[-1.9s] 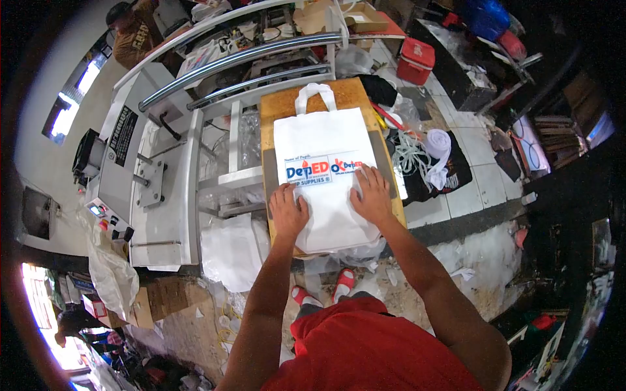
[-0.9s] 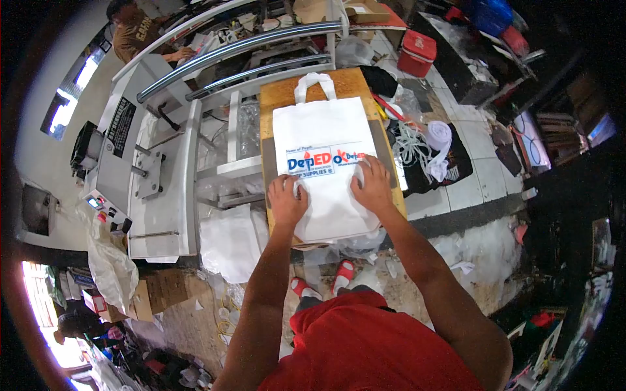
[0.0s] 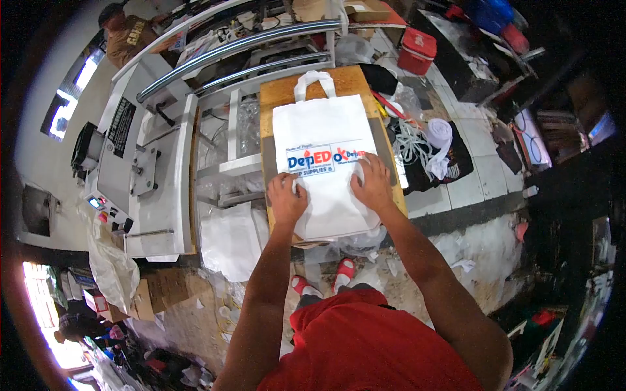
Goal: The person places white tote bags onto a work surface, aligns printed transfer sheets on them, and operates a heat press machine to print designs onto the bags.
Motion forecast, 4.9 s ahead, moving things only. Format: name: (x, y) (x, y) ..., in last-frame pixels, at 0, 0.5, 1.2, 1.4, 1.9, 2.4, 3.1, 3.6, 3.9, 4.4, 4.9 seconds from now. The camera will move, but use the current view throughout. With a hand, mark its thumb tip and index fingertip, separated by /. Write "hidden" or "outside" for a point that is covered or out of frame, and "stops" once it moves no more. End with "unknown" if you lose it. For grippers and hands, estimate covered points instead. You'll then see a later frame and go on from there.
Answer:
heat press head with control panel: (139, 168) (139, 168) (139, 168) (139, 168) (139, 168) (139, 168) (139, 168) (139, 168) (139, 168) (137, 177) (185, 154)
left hand: (299, 184)/(296, 174) (299, 186)/(300, 174) (293, 184)/(292, 174) (295, 185)/(294, 175) (295, 184)/(292, 175) (299, 188)/(295, 180) (300, 186)/(297, 173) (293, 186)/(290, 174) (185, 219)/(173, 213) (135, 222)/(129, 219) (186, 212)/(179, 211)
right hand: (355, 175)/(362, 158) (360, 177)/(367, 166) (362, 176)/(365, 169) (363, 177)/(365, 170) (369, 178)/(368, 172) (361, 174)/(364, 170) (361, 172)/(366, 157) (356, 172)/(362, 154) stops

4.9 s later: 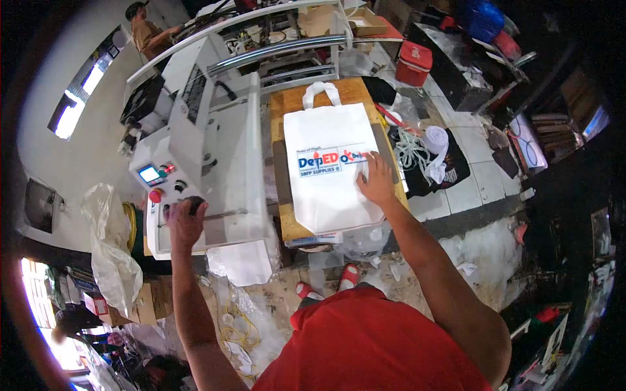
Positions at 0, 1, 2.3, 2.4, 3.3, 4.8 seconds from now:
heat press head with control panel: (203, 152) (315, 148) (217, 153) stops
white tote bag: (240, 262) (240, 262) (250, 270) (250, 281) (87, 176) (177, 208)
left hand: (204, 203)/(197, 202) (285, 276)/(287, 271) (230, 279)/(230, 274) (231, 291)/(231, 283) (66, 213)/(60, 208) (170, 298)/(169, 297)
right hand: (361, 172)/(369, 151) (318, 188)/(327, 179) (368, 248)/(377, 241) (328, 278)/(334, 279) (93, 194)/(93, 186) (301, 244)/(303, 240)

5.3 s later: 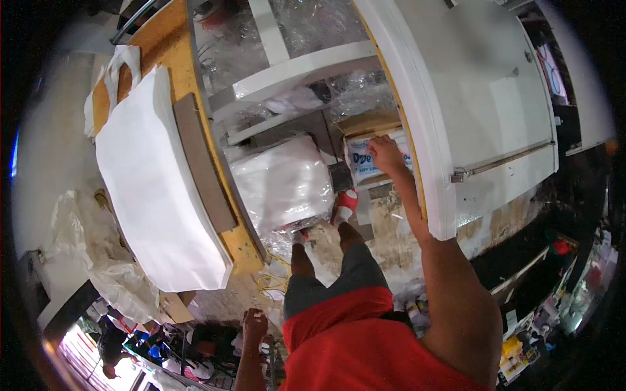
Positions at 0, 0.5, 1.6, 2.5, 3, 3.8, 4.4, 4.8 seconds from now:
heat press head with control panel: (474, 103) (474, 103) (474, 103) (474, 103) (474, 103) (482, 19) (480, 20) (478, 16)
printed DepEd transfer sheet: (374, 158) (307, 307) (130, 212) stops
left hand: (262, 313)/(260, 310) (284, 313)/(276, 294) (130, 244)/(119, 233) (131, 242)/(119, 231) (116, 267)/(108, 259) (133, 270)/(131, 263) stops
right hand: (372, 150)/(371, 144) (320, 294)/(306, 284) (167, 229)/(157, 203) (167, 231)/(156, 203) (187, 237)/(172, 214) (565, 153)/(586, 146) (567, 163)/(584, 155) (567, 158)/(582, 154)

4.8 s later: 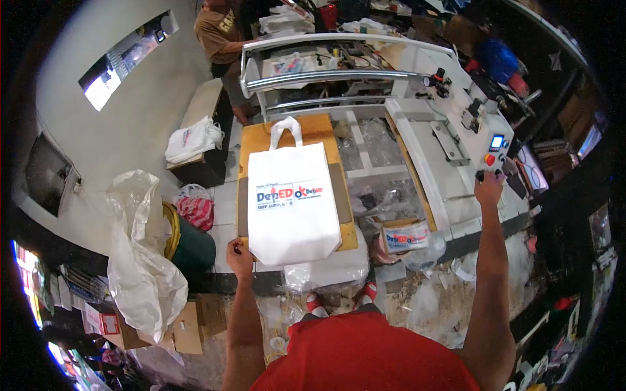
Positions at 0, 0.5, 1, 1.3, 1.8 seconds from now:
heat press head with control panel: (453, 147) (450, 141) (406, 147) (348, 159) (307, 164)
right hand: (478, 178)/(484, 173) (475, 179)/(482, 174) (411, 185)/(421, 185) (350, 199)/(361, 199) (304, 215)/(304, 202)

